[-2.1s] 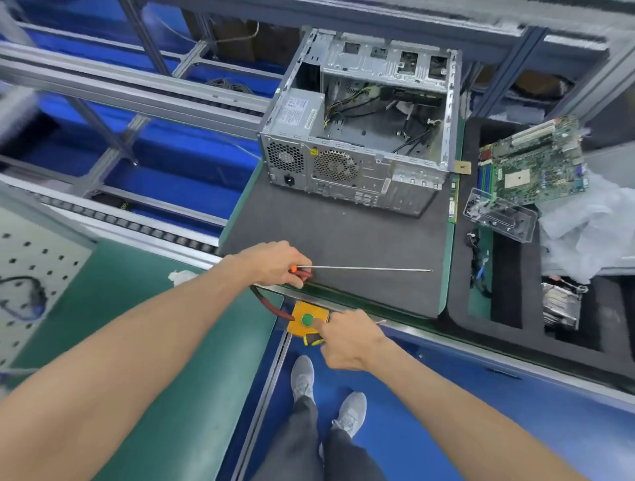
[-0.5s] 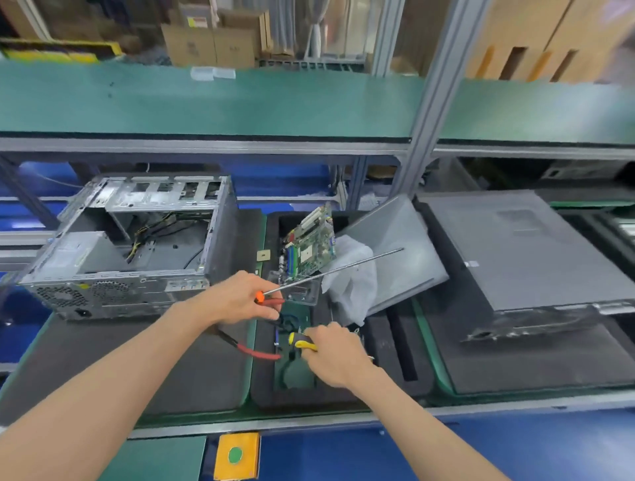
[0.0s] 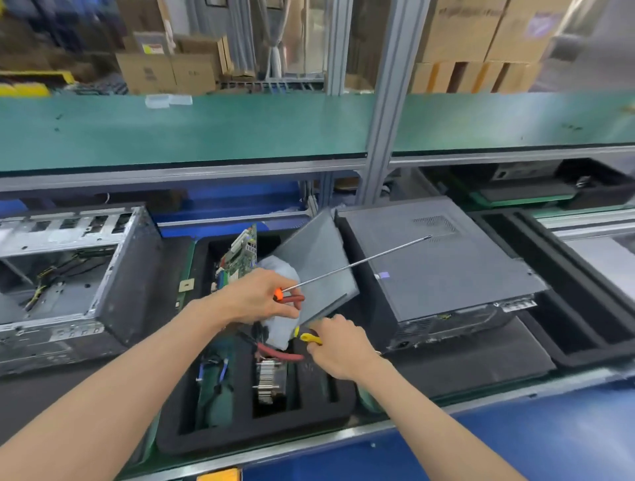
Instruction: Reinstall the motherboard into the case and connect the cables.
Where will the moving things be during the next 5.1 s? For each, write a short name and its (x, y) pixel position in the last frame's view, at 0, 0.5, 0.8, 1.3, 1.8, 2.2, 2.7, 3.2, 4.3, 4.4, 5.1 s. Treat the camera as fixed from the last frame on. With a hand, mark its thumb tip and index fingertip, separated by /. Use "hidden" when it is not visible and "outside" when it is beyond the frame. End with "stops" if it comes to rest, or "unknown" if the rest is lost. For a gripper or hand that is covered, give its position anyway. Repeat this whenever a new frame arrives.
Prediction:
long orange-handled screwdriver: (295, 288) (357, 310) (368, 322) (330, 315) (245, 310) (172, 294) (118, 316) (155, 359) (180, 352) (182, 353) (170, 365)
red-handled cutting pliers: (266, 347) (304, 366) (309, 375) (280, 366) (209, 367) (149, 354) (138, 368) (149, 427) (169, 420) (164, 424) (150, 399)
short yellow-handled screwdriver: (313, 338) (331, 358) (338, 360) (349, 335) (285, 339) (231, 328) (216, 347) (242, 394) (246, 374) (247, 371) (254, 330)
left hand: (297, 312)/(298, 305) (333, 333)/(331, 327) (337, 341)/(334, 334) (290, 337)/(315, 295) (224, 336)/(254, 297) (173, 325)/(207, 287) (178, 347)/(193, 306) (192, 414)/(189, 397) (185, 399)/(188, 383) (174, 402)/(178, 386) (234, 380)/(245, 382)
right hand: (311, 342)/(315, 339) (332, 363)/(336, 362) (338, 363)/(336, 354) (364, 345)/(356, 302) (313, 359)/(306, 322) (262, 322)/(250, 291) (227, 347)/(222, 324) (244, 391)/(245, 379) (241, 376)/(250, 373) (242, 372)/(251, 371) (249, 326)/(251, 307)

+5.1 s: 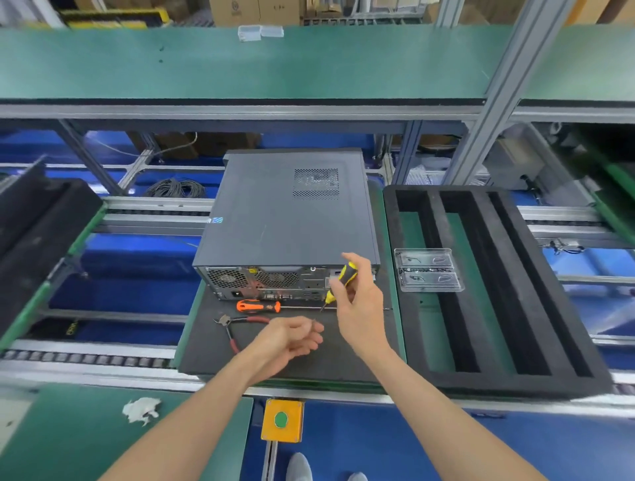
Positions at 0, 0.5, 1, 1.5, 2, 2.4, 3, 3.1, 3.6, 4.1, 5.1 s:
short yellow-handled screwdriver: (340, 283) (326, 336) (369, 317) (369, 318) (370, 320) (370, 319) (372, 304) stops
left hand: (310, 326)/(321, 330) (328, 291)/(334, 282) (367, 281)/(374, 276) (365, 280)/(374, 279) (365, 280)/(371, 276) (366, 275)/(371, 274) (368, 270)/(373, 272) (368, 270)/(373, 271) (367, 277)/(375, 274) (362, 280)/(373, 273) (365, 270)/(370, 271)
right hand: (335, 278)/(340, 259) (323, 332)/(325, 321) (372, 301)/(361, 303) (372, 300)/(359, 299) (372, 301)/(359, 299) (367, 302)/(352, 308) (362, 302)/(362, 312) (363, 299)/(361, 310) (372, 294)/(359, 312) (375, 295)/(358, 310) (364, 297)/(366, 308)

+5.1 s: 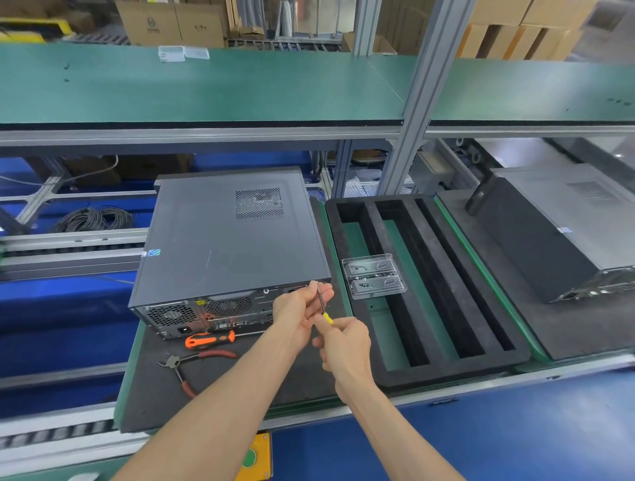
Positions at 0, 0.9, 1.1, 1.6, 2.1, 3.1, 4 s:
short yellow-handled screwdriver: (327, 318) (326, 319) (329, 319) (326, 333) (239, 344) (188, 345) (193, 351)
left hand: (318, 286)/(323, 286) (314, 287)/(323, 286) (316, 286)/(323, 286) (303, 295)/(308, 296) (218, 307)/(231, 315) (185, 315)/(192, 307) (190, 312)/(197, 307)
right hand: (321, 313)/(323, 324) (333, 311)/(320, 326) (316, 314)/(327, 320) (330, 327)/(319, 335) (244, 340)/(230, 353) (197, 340)/(178, 357) (199, 337)/(178, 354)

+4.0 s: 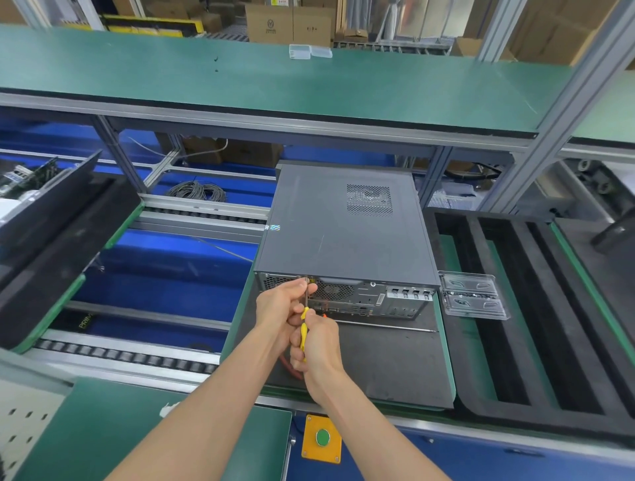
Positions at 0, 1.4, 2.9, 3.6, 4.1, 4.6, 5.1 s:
short yellow-handled screwdriver: (305, 322) (494, 310) (371, 286) (378, 289) (367, 341) (371, 343) (371, 343)
gray vented case side panel: (346, 222) (346, 222) (348, 224) (340, 236) (339, 235) (339, 239) (361, 209)
left hand: (304, 287)/(309, 283) (427, 294)/(452, 309) (344, 266)/(341, 278) (343, 277)/(334, 280) (346, 281)/(337, 282) (349, 290)/(343, 284) (369, 266)/(359, 253)
right hand: (310, 311)/(293, 321) (485, 309)/(492, 330) (346, 270)/(346, 286) (366, 289)/(359, 305) (371, 339)/(367, 329) (372, 307)/(369, 309) (387, 295)/(383, 235)

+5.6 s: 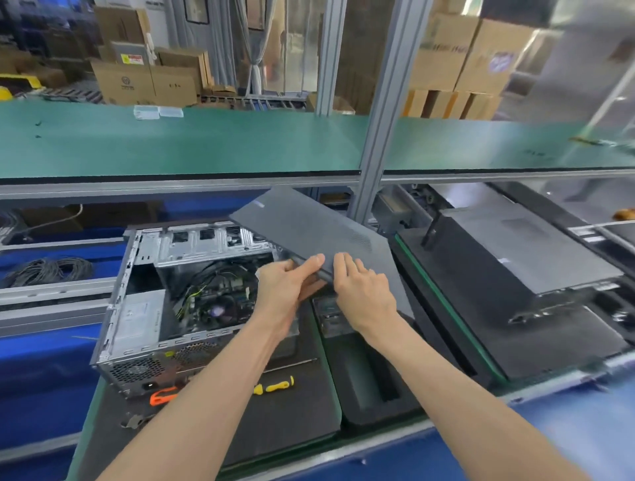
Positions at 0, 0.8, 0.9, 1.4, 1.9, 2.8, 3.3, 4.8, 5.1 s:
gray vented case side panel: (322, 243) (434, 244) (435, 249) (431, 258) (430, 261) stops
left hand: (321, 259)/(323, 259) (330, 261)/(338, 262) (328, 261)/(336, 261) (343, 260)/(348, 261) (347, 260)/(354, 260) (204, 270)/(213, 265) (182, 306)/(191, 305) (203, 290)/(203, 283) (225, 296)/(228, 288)
right hand: (356, 298)/(354, 276) (459, 232)/(461, 227) (457, 234)/(458, 229) (450, 240)/(454, 235) (438, 237)/(448, 227) (263, 271)/(255, 257) (263, 310)/(263, 301) (260, 298)/(264, 300) (269, 285)/(267, 274)

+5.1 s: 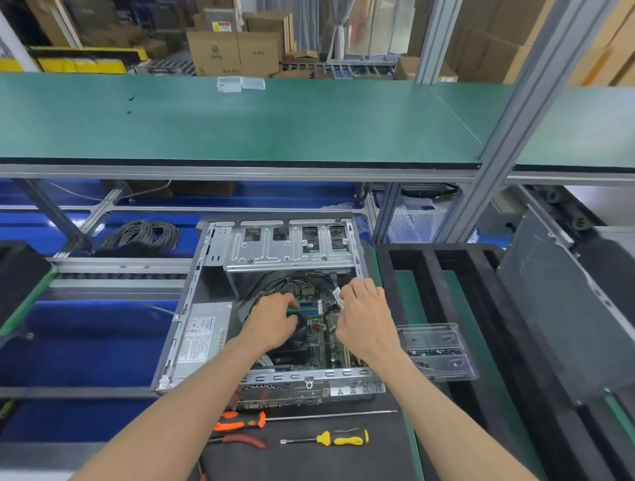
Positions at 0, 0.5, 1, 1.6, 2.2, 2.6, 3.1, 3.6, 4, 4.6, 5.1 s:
black cable with white label: (338, 297) (337, 286) (328, 289) (329, 305) (309, 314) (309, 338) (309, 345) (311, 349) (312, 344) (303, 342) (309, 323)
left hand: (292, 315)/(296, 304) (313, 326)/(306, 303) (312, 322)/(309, 303) (322, 341)/(331, 315) (296, 299)/(300, 320) (328, 308)/(335, 296) (324, 299)/(330, 297) (326, 297)/(329, 293) (334, 302)/(332, 298) (290, 303)/(293, 289) (313, 294)/(314, 274)
right hand: (345, 315)/(344, 300) (326, 302)/(336, 288) (335, 267)/(321, 280) (329, 257)/(320, 269) (321, 301)/(321, 319) (321, 329)/(321, 336) (321, 334)/(324, 337) (320, 335)/(323, 338) (321, 333)/(324, 332) (313, 322)/(325, 328) (303, 314)/(318, 277)

